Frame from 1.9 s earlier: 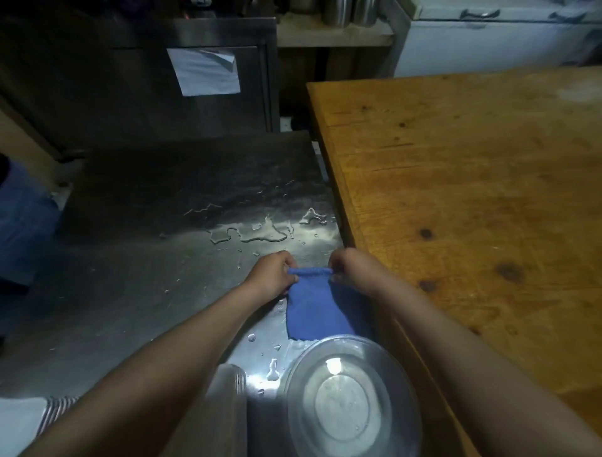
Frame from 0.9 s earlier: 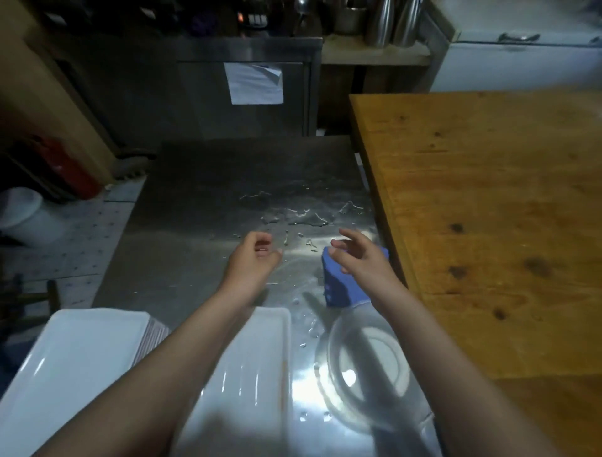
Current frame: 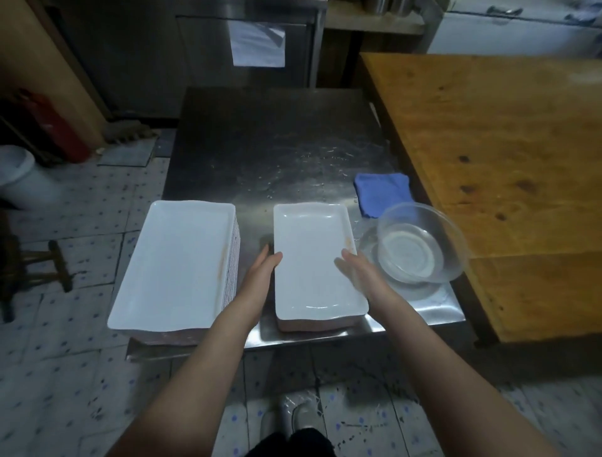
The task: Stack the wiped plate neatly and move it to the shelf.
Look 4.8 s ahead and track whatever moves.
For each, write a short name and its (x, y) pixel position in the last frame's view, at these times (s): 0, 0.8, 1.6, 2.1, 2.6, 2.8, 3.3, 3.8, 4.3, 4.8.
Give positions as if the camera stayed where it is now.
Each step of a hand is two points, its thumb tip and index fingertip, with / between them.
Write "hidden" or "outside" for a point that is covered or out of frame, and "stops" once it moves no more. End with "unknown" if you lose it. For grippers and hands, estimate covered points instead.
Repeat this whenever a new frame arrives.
smaller stack of red-and-white rectangular plates: (317, 264) (319, 271) (235, 118) outside outside outside outside outside outside outside
left hand: (285, 254)/(278, 240) (294, 260)/(305, 245) (161, 50)/(205, 57) unknown
right hand: (336, 254)/(332, 249) (340, 258)/(337, 252) (288, 51)/(258, 62) outside unknown

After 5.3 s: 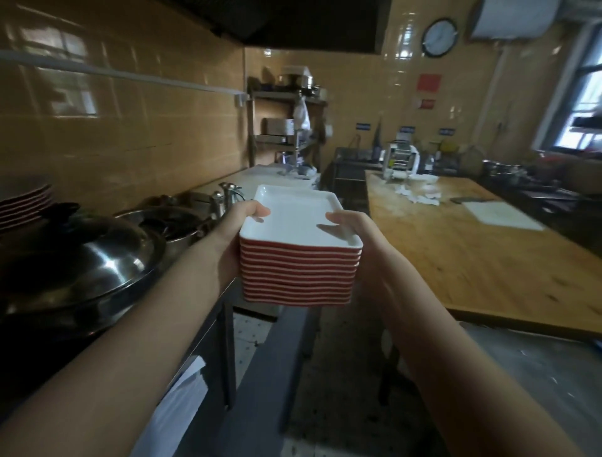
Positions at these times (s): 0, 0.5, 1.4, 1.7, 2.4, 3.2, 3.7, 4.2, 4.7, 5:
smaller stack of red-and-white rectangular plates: (300, 244) (283, 199) (331, 162) (334, 162) (337, 151) (346, 147) (341, 143) (337, 144) (335, 139) (330, 137)
left hand: (271, 210)/(268, 219) (267, 175)/(275, 186) (321, 153)/(324, 155) (325, 154)/(328, 156) (330, 145)/(333, 146) (342, 144)/(342, 140) (337, 139)/(338, 137) (330, 135)/(332, 139) (328, 134)/(330, 134) (324, 132)/(326, 134)
right hand: (325, 221)/(317, 228) (298, 182)/(293, 187) (339, 153)/(340, 155) (341, 154)/(342, 157) (343, 144)/(343, 145) (349, 143)/(348, 142) (343, 141)/(345, 139) (342, 138)/(341, 141) (340, 134)/(338, 136) (334, 132)/(333, 134)

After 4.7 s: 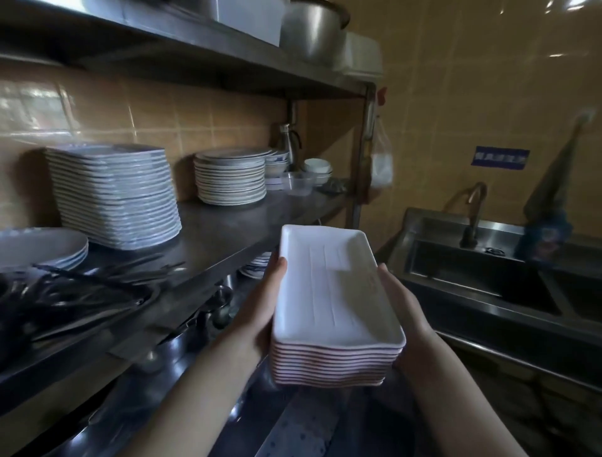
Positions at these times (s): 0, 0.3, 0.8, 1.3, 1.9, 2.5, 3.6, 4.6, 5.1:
smaller stack of red-and-white rectangular plates: (334, 303) (327, 252) (302, 213) (282, 194) (223, 199) (224, 194) (219, 197) (195, 190) (192, 188)
left hand: (285, 259)/(301, 264) (292, 219)/(306, 230) (273, 188)/(278, 193) (249, 187)/(261, 191) (193, 192)/(197, 199) (194, 186)/(198, 195) (219, 229)/(207, 194) (182, 203)/(158, 206) (185, 198)/(162, 198)
right hand: (379, 264)/(358, 279) (358, 220)/(347, 232) (320, 186)/(316, 191) (272, 177)/(280, 181) (222, 183)/(214, 187) (231, 178)/(216, 187) (231, 224)/(222, 196) (201, 199)/(196, 192) (200, 200)/(198, 181)

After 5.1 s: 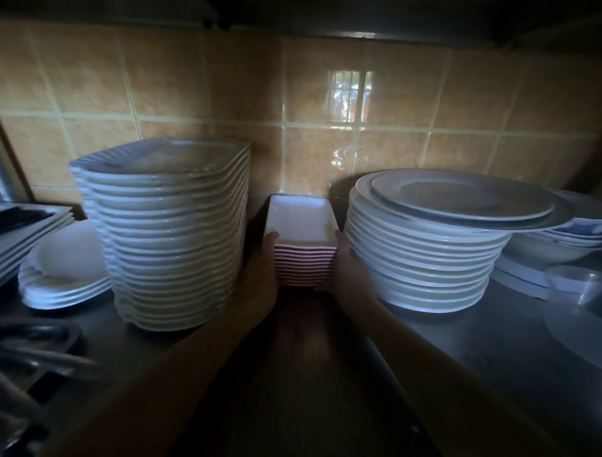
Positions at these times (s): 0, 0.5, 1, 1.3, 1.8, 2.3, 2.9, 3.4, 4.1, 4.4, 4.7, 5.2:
smaller stack of red-and-white rectangular plates: (302, 238) (304, 240) (297, 255) (334, 277) (334, 277) hidden hidden hidden hidden hidden hidden hidden
left hand: (291, 249)/(267, 235) (284, 254)/(253, 235) (245, 267)/(234, 245) (123, 319)/(117, 282) unknown
right hand: (313, 261)/(333, 225) (317, 270)/(343, 225) (301, 256)/(325, 230) (245, 254)/(249, 241) unknown

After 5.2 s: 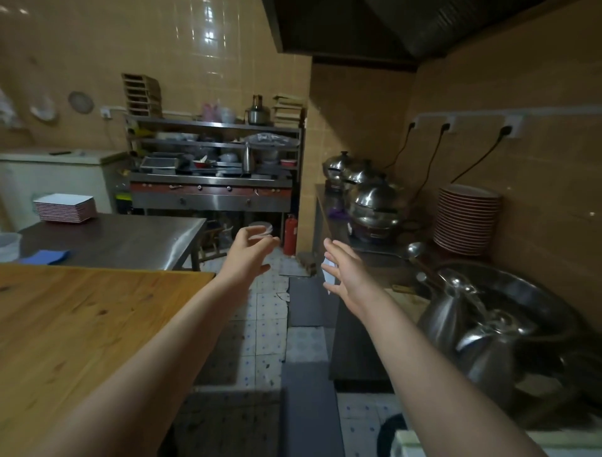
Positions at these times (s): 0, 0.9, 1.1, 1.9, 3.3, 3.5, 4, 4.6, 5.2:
left hand: (277, 236)/(269, 227) (262, 175)/(260, 173) (265, 171)/(262, 169) (251, 149)/(249, 147) (163, 143)/(159, 143) (140, 144)/(136, 144) (99, 157)/(97, 156) (74, 179)/(69, 180) (58, 198)/(48, 203)
right hand: (322, 239)/(330, 240) (290, 176)/(297, 179) (289, 174)/(294, 177) (270, 151)/(271, 154) (170, 141)/(166, 144) (147, 142)/(143, 145) (99, 157)/(94, 163) (74, 187)/(70, 194) (68, 202)/(68, 211)

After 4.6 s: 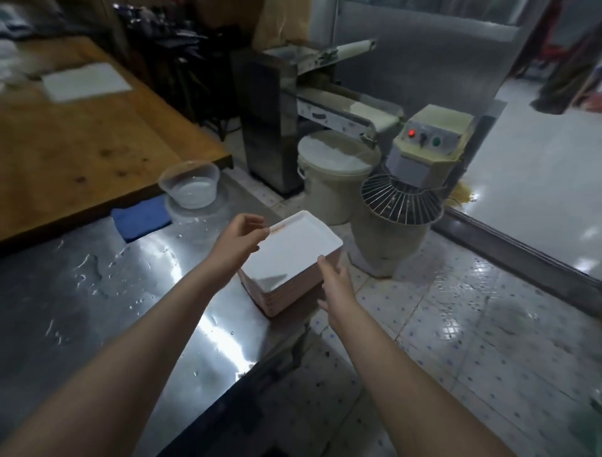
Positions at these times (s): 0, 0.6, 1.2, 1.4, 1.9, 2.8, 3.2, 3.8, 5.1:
larger stack of red-and-white rectangular plates: (290, 258) (288, 259) (288, 262) (287, 262) (290, 262) (211, 207) (86, 240) hidden hidden
left hand: (267, 230)/(266, 221) (271, 229)/(276, 222) (275, 236)/(285, 238) (274, 230)/(280, 241) (268, 240)/(279, 242) (175, 188)/(186, 196) (7, 238)/(44, 223) unknown
right hand: (319, 258)/(327, 261) (305, 259)/(321, 273) (300, 256)/(306, 272) (302, 257)/(295, 269) (303, 270)/(311, 272) (238, 186)/(245, 183) (122, 194)/(93, 176) unknown

